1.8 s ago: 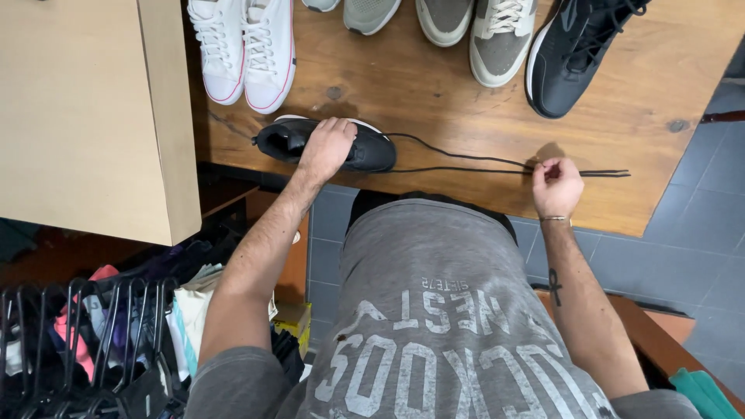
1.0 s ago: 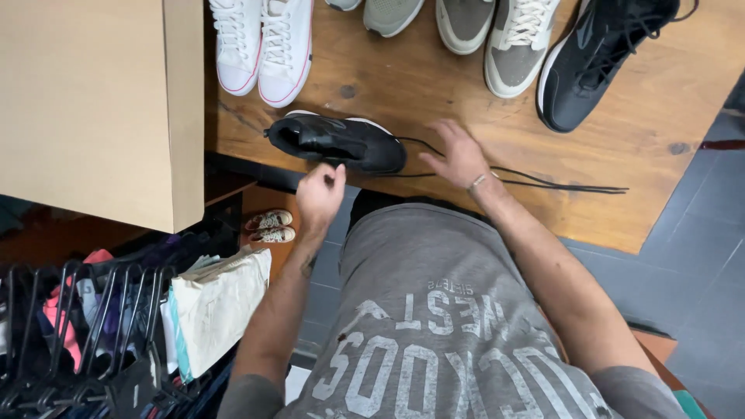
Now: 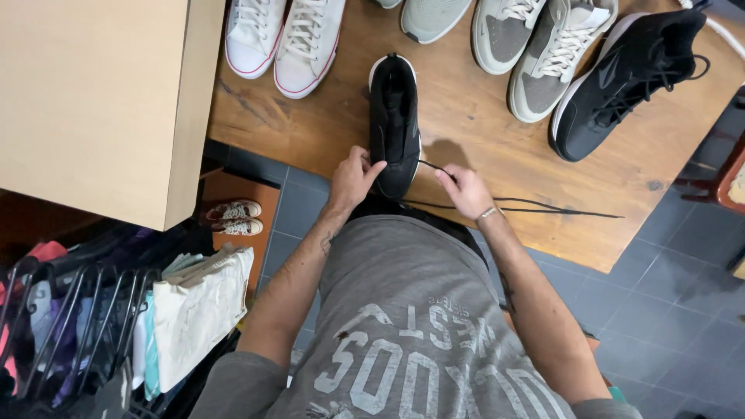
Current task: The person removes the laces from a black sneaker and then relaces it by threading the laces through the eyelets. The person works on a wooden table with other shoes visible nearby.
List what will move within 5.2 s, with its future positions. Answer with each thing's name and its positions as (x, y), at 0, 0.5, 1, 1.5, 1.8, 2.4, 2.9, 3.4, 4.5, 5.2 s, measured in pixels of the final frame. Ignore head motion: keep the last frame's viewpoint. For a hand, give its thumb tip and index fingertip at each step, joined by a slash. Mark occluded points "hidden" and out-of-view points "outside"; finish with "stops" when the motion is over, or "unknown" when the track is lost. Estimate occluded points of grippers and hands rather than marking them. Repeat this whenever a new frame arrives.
black shoelace: (448, 177) (482, 174) (487, 180) (332, 129) (329, 120) (329, 118) (331, 117) (371, 150) (322, 127) (348, 122)
left hand: (383, 165)/(367, 158) (322, 154)/(319, 153) (340, 133)/(321, 118) (389, 145)/(375, 143) (375, 143)/(372, 140) (369, 144)/(369, 139) (377, 147)/(374, 139) (362, 144)/(362, 140) outside (341, 38)/(332, 31)
right hand: (439, 174)/(442, 184) outside outside (410, 153)/(418, 159) (390, 156)/(388, 154) (379, 149)/(379, 150) (383, 149)/(381, 146) (393, 156)/(389, 149) (449, 187)/(448, 175) (506, 240)/(510, 235)

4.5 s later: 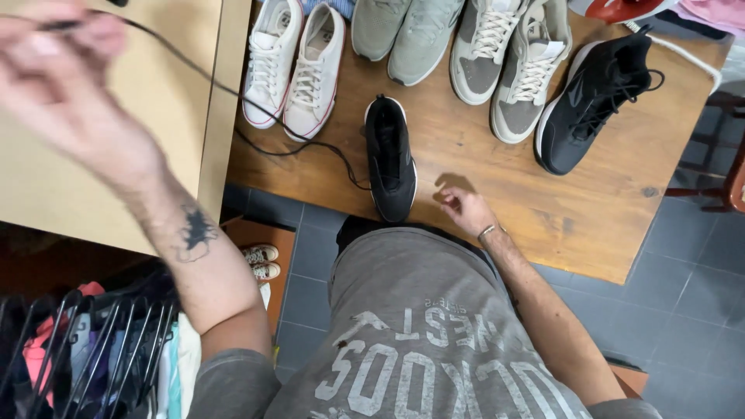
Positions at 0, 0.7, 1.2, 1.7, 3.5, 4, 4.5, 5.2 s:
black shoelace: (297, 136) (333, 150) stops
left hand: (59, 47)/(70, 26) (333, 86)/(325, 81) unknown
right hand: (442, 205)/(440, 195) (507, 254)/(510, 248) (507, 272)/(512, 267) (529, 250)/(527, 243) unknown

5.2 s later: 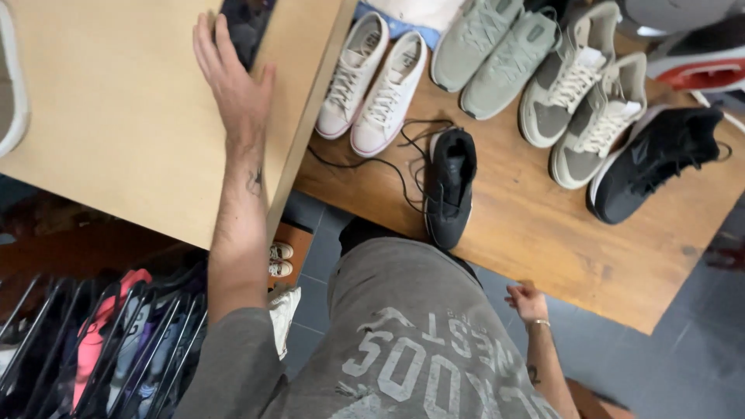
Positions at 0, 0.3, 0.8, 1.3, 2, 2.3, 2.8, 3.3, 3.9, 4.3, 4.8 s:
black shoelace: (405, 177) (412, 160) (422, 176) (379, 256) (429, 227) (419, 172) (412, 169) stops
black smartphone: (246, 23) (247, 53) stops
left hand: (273, 64)/(221, 18) (422, 193)/(417, 192) (438, 233)/(416, 244) (306, 327)/(287, 321) (402, 220)/(376, 242) (449, 222)/(441, 217) (456, 193)/(450, 192) (457, 195)/(449, 204) stops
right hand: (507, 285)/(509, 291) (500, 259)/(502, 266) (438, 252)/(440, 220) (420, 246)/(414, 243) (445, 207)/(450, 197) (452, 197)/(470, 191) (457, 198)/(462, 193) stops

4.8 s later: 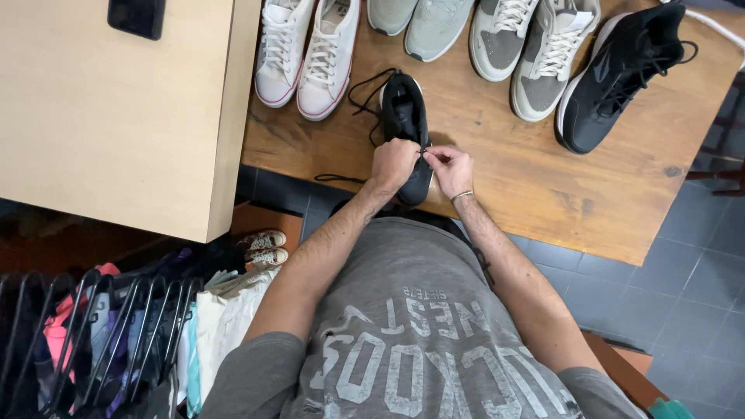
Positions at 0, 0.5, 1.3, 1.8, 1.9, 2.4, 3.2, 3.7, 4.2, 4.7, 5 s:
black shoelace: (374, 130) (442, 152) (502, 175) (494, 166) (492, 165) (450, 154) (367, 116) (364, 112) stops
left hand: (418, 148)/(410, 163) (398, 159)/(402, 146) (408, 121)/(420, 116) (401, 129)/(405, 133) (411, 138)/(410, 149) (417, 148)/(410, 142) (396, 166)/(391, 163) (394, 164)/(389, 161) (392, 164)/(381, 159) (388, 166)/(382, 153) (380, 161)/(388, 147)
right hand: (424, 155)/(426, 149) (496, 144)/(494, 151) outside (599, 167)/(603, 160) (576, 165)/(583, 154) (452, 166)/(452, 161) (405, 170)/(408, 166) (411, 169)/(414, 166) (411, 167)/(413, 165) (405, 165)/(402, 164) (401, 162)/(401, 164)

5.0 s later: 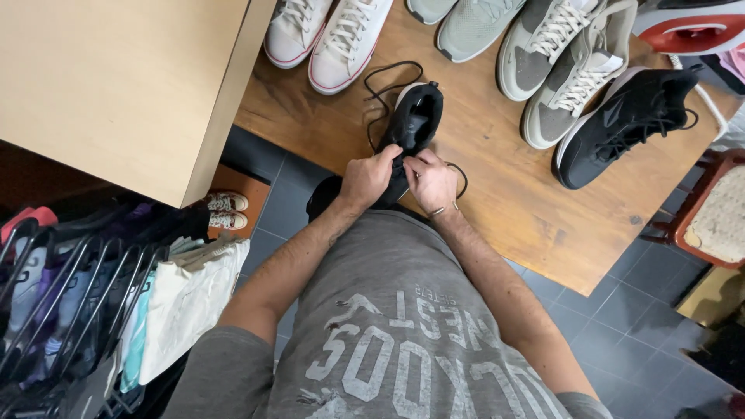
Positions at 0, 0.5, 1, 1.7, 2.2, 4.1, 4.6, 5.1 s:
black sneaker: (406, 140) (407, 139) (408, 138) (403, 142) (401, 140) (414, 148) stops
black shoelace: (377, 99) (379, 98) (379, 97) (374, 95) (372, 93) hidden (393, 94) (379, 115)
left hand: (387, 159)/(400, 147) (397, 162)/(402, 154) (394, 167)/(396, 148) (393, 140)/(390, 129) (385, 137)/(385, 126) unknown
right hand: (406, 164)/(405, 165) (404, 165)/(404, 161) (391, 173)/(391, 158) (396, 155)/(395, 157) (392, 151)/(392, 155) (429, 165)/(440, 158) (437, 144)/(448, 134) (443, 147)/(451, 140)

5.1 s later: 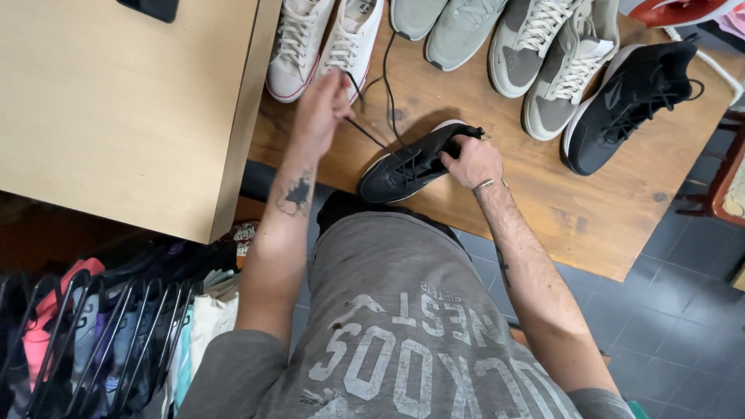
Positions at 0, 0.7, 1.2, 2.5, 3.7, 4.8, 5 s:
black sneaker: (417, 163) (415, 166) (420, 158) (424, 157) (436, 153) stops
black shoelace: (375, 134) (398, 122) (391, 122) (379, 143) (402, 125) stops
left hand: (335, 73)/(351, 88) (414, 153)/(395, 137) (416, 149)/(404, 150) (194, 80)/(217, 65) (429, 158)/(416, 166) (419, 169)/(421, 164) (421, 168)/(424, 164)
right hand: (443, 154)/(450, 146) (432, 152)/(446, 147) (425, 158)/(435, 160) (444, 170)/(442, 157) (433, 183)/(431, 174) (424, 177)/(424, 175) (425, 177)/(426, 175)

